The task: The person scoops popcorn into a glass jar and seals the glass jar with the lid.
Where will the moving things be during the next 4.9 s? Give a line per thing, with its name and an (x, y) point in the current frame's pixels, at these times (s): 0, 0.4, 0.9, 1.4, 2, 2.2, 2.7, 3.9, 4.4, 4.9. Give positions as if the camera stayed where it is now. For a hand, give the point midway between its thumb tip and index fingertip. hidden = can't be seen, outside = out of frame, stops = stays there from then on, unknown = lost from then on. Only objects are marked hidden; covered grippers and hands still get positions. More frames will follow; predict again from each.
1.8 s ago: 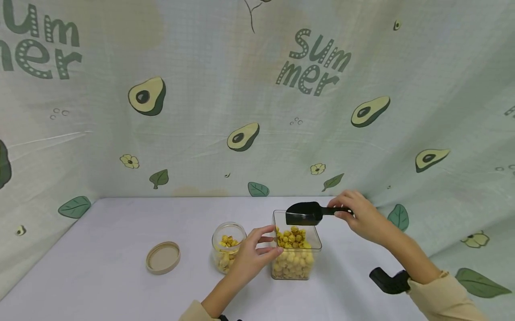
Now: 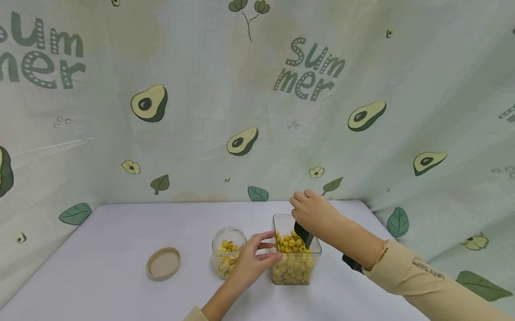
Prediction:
black plastic scoop: (304, 232) (304, 239) (302, 243) (301, 245) (301, 247) (301, 246) (302, 245) (298, 247) (301, 241) (299, 240)
right hand: (308, 218) (303, 223) (314, 231) (317, 234) (317, 241) (317, 241) (318, 241) (310, 245) (319, 242) (316, 242)

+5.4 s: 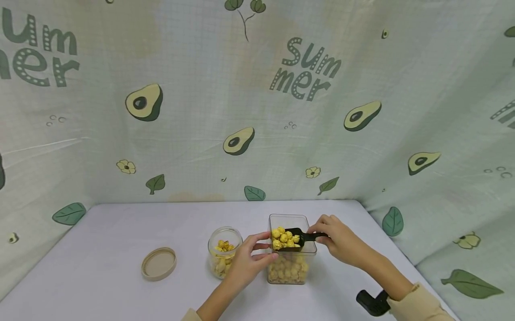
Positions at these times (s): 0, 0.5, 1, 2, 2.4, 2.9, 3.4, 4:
black plastic scoop: (296, 238) (300, 238) (299, 237) (308, 231) (307, 230) (303, 228) (301, 227) (293, 226)
left hand: (276, 246) (276, 247) (275, 246) (276, 247) (275, 246) (254, 237) (221, 238) (214, 247)
right hand: (315, 240) (321, 239) (320, 238) (329, 234) (328, 234) (325, 232) (323, 231) (316, 227)

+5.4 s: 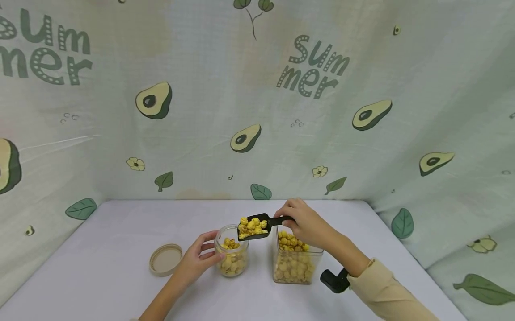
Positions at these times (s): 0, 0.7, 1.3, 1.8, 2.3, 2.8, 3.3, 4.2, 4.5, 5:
black plastic scoop: (260, 225) (256, 224) (255, 221) (255, 218) (261, 217) (279, 213) (299, 213) (310, 215) stops
left hand: (222, 246) (222, 247) (224, 244) (224, 244) (224, 246) (223, 246) (224, 243) (269, 238) (281, 241) (285, 242)
right hand: (281, 224) (274, 219) (273, 215) (275, 213) (285, 214) (304, 215) (324, 216) (334, 219) (336, 220) (339, 218)

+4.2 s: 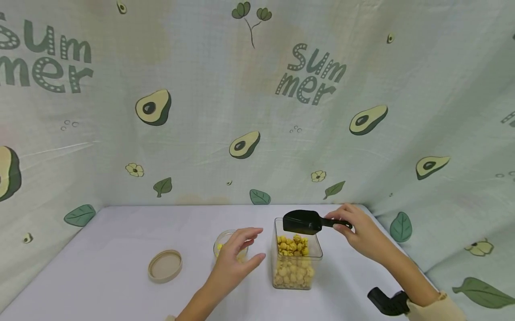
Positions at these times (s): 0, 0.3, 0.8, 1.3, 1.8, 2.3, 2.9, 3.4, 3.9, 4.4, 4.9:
black plastic scoop: (308, 222) (310, 222) (312, 221) (312, 220) (309, 222) (305, 225) (301, 228) (300, 230) (301, 233) (299, 230) (299, 236)
left hand: (265, 246) (278, 248) (282, 250) stops
right hand: (333, 226) (334, 227) (337, 225) (338, 222) (336, 218) (321, 221) (314, 223) (311, 222) (310, 224) (313, 223) (311, 228)

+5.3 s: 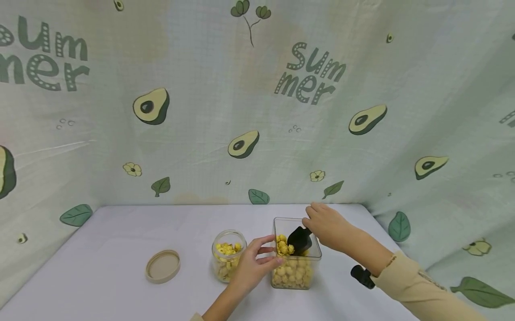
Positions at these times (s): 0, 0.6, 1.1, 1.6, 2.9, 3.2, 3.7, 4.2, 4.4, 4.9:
right hand: (317, 231) (311, 240) (311, 241) (309, 239) (313, 241) (315, 242) (324, 241) (320, 244) (322, 244) (330, 241)

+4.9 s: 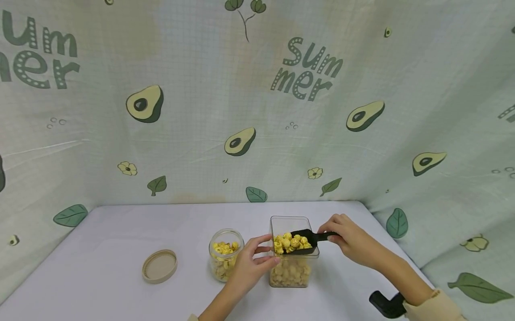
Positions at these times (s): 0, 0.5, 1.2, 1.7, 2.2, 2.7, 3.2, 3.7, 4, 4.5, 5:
black plastic scoop: (304, 240) (302, 243) (304, 241) (301, 243) (303, 240) (306, 234) (303, 232) (295, 231) (288, 228) (272, 226) (259, 228)
left hand: (278, 249) (278, 249) (278, 249) (278, 250) (278, 249) (276, 249) (245, 244) (221, 248) (216, 249) stops
right hand: (327, 240) (322, 242) (326, 242) (320, 245) (322, 244) (327, 238) (325, 236) (316, 233) (309, 230) (294, 228) (280, 226)

